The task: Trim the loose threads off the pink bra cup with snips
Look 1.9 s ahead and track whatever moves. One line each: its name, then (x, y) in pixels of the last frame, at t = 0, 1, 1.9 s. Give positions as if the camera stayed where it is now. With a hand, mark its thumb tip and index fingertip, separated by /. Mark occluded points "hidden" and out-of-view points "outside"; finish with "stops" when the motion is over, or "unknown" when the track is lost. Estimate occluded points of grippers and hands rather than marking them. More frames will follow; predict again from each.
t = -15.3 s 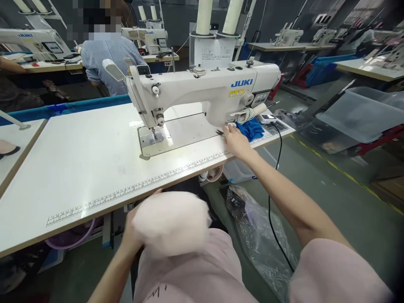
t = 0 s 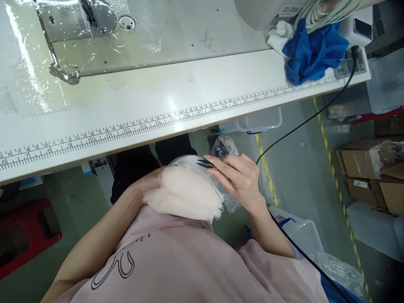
green-handled thread snips: (210, 165) (215, 164) (216, 171)
right hand: (210, 167)/(207, 157) (213, 166)/(208, 155) (208, 168)/(207, 165)

